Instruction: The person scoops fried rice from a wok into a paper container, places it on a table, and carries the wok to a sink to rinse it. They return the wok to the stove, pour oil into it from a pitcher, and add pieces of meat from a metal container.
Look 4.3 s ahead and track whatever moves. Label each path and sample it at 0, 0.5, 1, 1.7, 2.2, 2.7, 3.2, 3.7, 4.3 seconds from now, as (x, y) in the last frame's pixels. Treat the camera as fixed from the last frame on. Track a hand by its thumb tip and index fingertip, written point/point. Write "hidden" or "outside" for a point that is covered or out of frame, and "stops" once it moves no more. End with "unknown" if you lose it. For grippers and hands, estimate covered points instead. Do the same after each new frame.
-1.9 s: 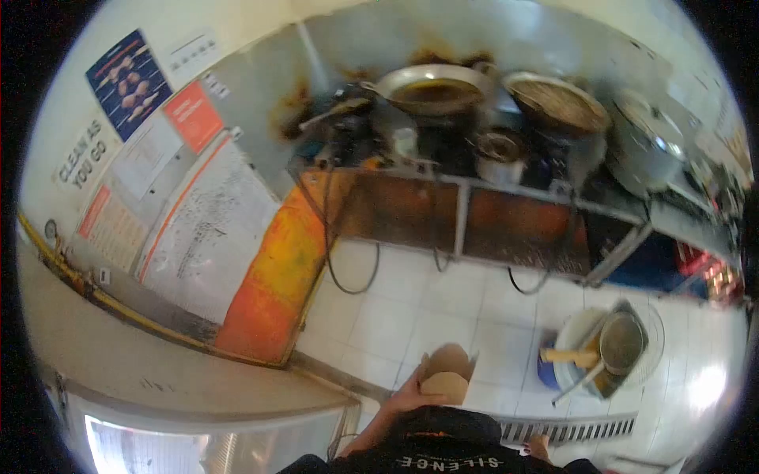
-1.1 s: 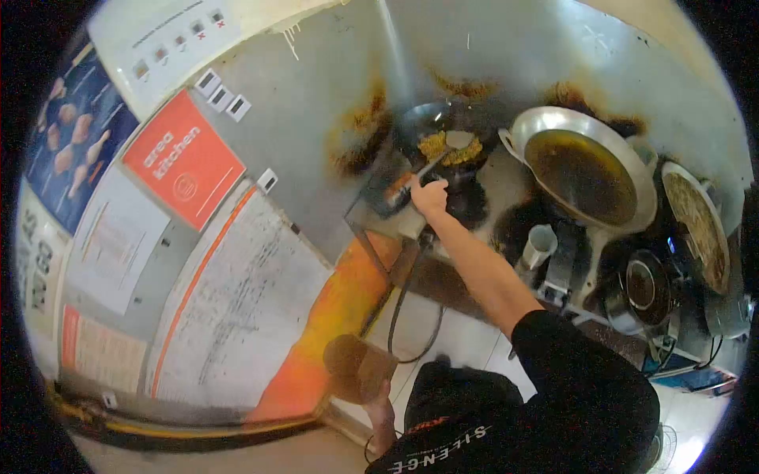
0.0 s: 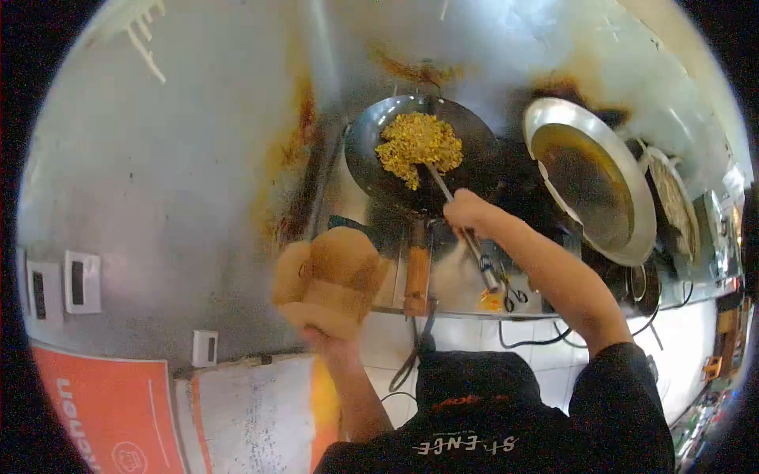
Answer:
brown paper takeout container: (328, 284) (316, 186) (400, 116) (423, 110) (382, 108) (320, 251) (327, 180) (403, 113) (411, 121)
long metal wok spatula: (454, 211) (513, 201) (569, 161) outside (633, 106) (520, 136) (508, 200) (607, 126) (646, 84)
left hand: (285, 337)/(299, 295) (264, 203)/(289, 176) (357, 115)/(375, 103) (389, 116)/(417, 98) (337, 123)/(367, 85) (292, 270)/(304, 227) (288, 207)/(307, 168) (360, 126)/(375, 114) (376, 140)/(406, 113)
right hand: (445, 215)/(453, 225) (499, 202)/(506, 209) (572, 174)/(580, 176) unknown

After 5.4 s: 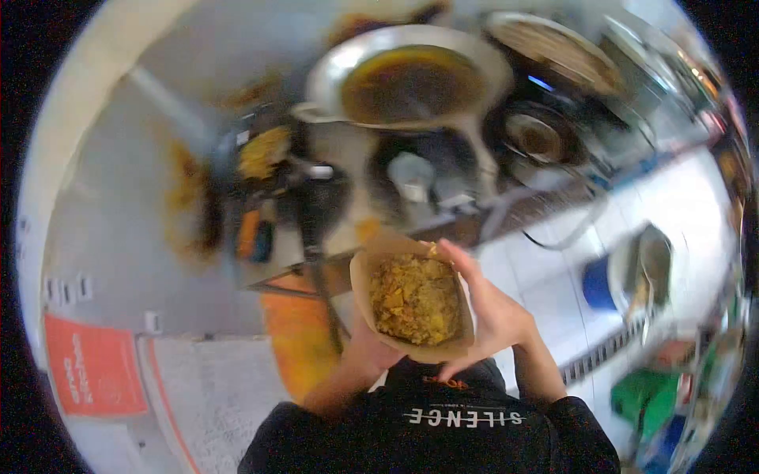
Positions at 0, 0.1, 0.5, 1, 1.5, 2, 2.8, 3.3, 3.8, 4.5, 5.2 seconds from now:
brown paper takeout container: (412, 297) (523, 341) (663, 413) (661, 469) hidden hidden hidden hidden hidden hidden hidden
brown paper takeout container: hidden hidden (705, 406) (705, 406) (706, 408) (704, 409) (622, 442) (446, 453) (173, 291) (241, 241) (173, 248)
long metal wok spatula: (296, 166) (296, 166) (296, 166) (296, 166) (296, 166) (296, 166) (296, 166) (296, 166) (280, 181) (211, 160) (257, 179)
left hand: (388, 295)/(410, 269) (487, 308)/(512, 302) (671, 375)/(672, 385) (688, 431)/(689, 425) (696, 411)/(707, 396) (695, 412)/(705, 398) (617, 444)/(601, 449) (468, 441)/(439, 449) (191, 275)/(184, 297) (278, 237)/(262, 243) (165, 277)/(171, 257)
right hand: (442, 364)/(447, 242) (521, 378)/(560, 301) (645, 431)/(669, 414) (660, 460)/(658, 466) unknown

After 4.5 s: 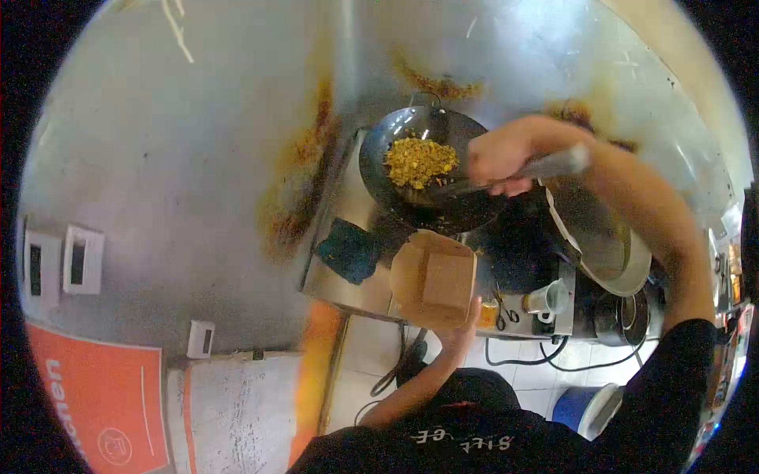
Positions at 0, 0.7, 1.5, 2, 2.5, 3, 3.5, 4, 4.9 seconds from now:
brown paper takeout container: (434, 281) (363, 231) (443, 117) (388, 180) (313, 298) (353, 315) (351, 298) (324, 253) (356, 173)
long metal wok spatula: (498, 178) (473, 212) (580, 99) (604, 89) (501, 95) (470, 86) (528, 96) (539, 163) (504, 192)
left hand: (477, 303)/(443, 291) (288, 265)/(302, 229) (397, 119)/(383, 116) (324, 199)/(355, 169) (283, 318)/(304, 278) (308, 334)/(329, 299) (309, 319)/(332, 279) (299, 273)/(311, 239) (308, 192)/(324, 167)
right hand: (485, 185)/(500, 189) (466, 221)/(472, 216) (601, 113)/(585, 102) (629, 117)/(621, 113) (518, 92)/(522, 90) (480, 82)/(485, 79) (535, 94)/(542, 93) (543, 159)/(560, 161) (511, 209)/(511, 201)

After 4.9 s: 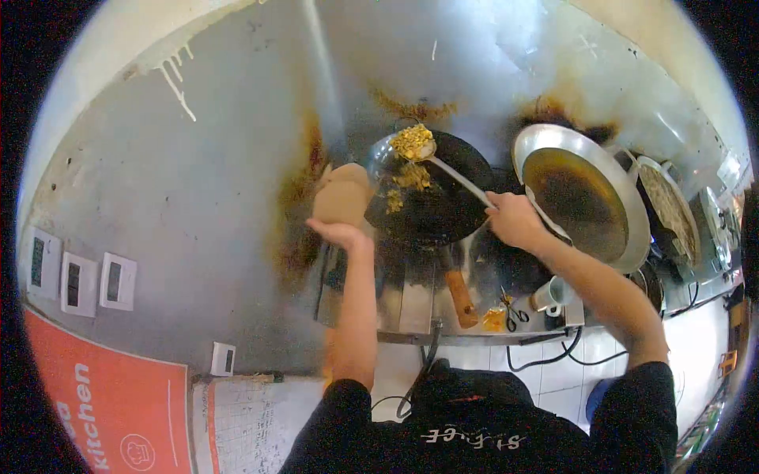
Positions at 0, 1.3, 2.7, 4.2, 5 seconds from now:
brown paper takeout container: (343, 198) (324, 259) (339, 298) (388, 171) (346, 322)
long metal wok spatula: (480, 196) (491, 177) (497, 195) (547, 100) (478, 107)
left hand: (309, 222)/(321, 199) (303, 284)/(314, 252) (307, 316)/(320, 287) (360, 193)/(375, 170) (307, 330)/(326, 302)
right hand: (491, 209)/(490, 203) (491, 178)/(498, 182) (485, 197)/(498, 194) (599, 114)/(590, 95) (476, 106)/(480, 107)

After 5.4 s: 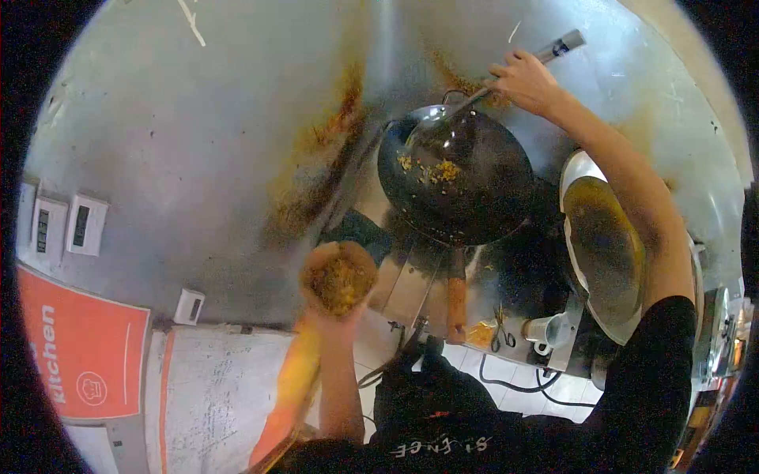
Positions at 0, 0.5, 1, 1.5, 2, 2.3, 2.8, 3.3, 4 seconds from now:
brown paper takeout container: (339, 280) (349, 229) (360, 218) (362, 220) (364, 225) (365, 223) (366, 231) (344, 235) (464, 372)
long metal wok spatula: (492, 87) (515, 123) (493, 134) (515, 134) (500, 149) (484, 141) (444, 115) (488, 133) (508, 268)
left hand: (303, 279)/(327, 260) (321, 235)/(340, 217) (331, 230)/(344, 210) (332, 236)/(342, 220) (333, 229)/(354, 215) (335, 226)/(357, 212) (339, 236)/(357, 217) (325, 242)/(344, 219) (424, 346)/(465, 337)
right hand: (504, 86)/(493, 82) (534, 119)/(535, 114) (521, 124)/(514, 117) (536, 128)/(535, 121) (525, 138)/(527, 131) (513, 127)/(511, 118) (470, 105)/(459, 93) (536, 134)/(531, 113) (521, 284)/(525, 266)

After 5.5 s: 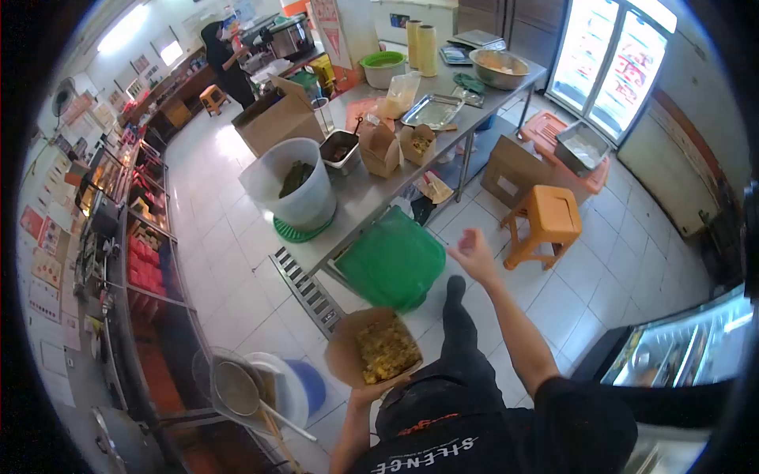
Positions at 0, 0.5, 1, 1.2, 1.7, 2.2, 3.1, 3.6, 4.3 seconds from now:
brown paper takeout container: (417, 143) (412, 120) (431, 99) (425, 94) (424, 94) (412, 90) (415, 97) (413, 94) (417, 89)
brown paper takeout container: (374, 350) (410, 203) (422, 145) (416, 141) stops
left hand: (408, 381)/(399, 355) (432, 214)/(409, 211) (430, 159)/(407, 156) (421, 161)/(400, 156) (444, 147)/(449, 143) (434, 139)/(435, 130) (442, 147)/(444, 140) (440, 140)/(440, 134) (443, 136)/(446, 133)
right hand: (449, 252)/(465, 230) (418, 161)/(426, 137) (464, 140)/(455, 133) (460, 137)/(453, 119) (458, 125)/(446, 106) (450, 118)/(432, 103) (446, 115)/(429, 101) (449, 116)/(430, 102) (456, 115)/(438, 100)

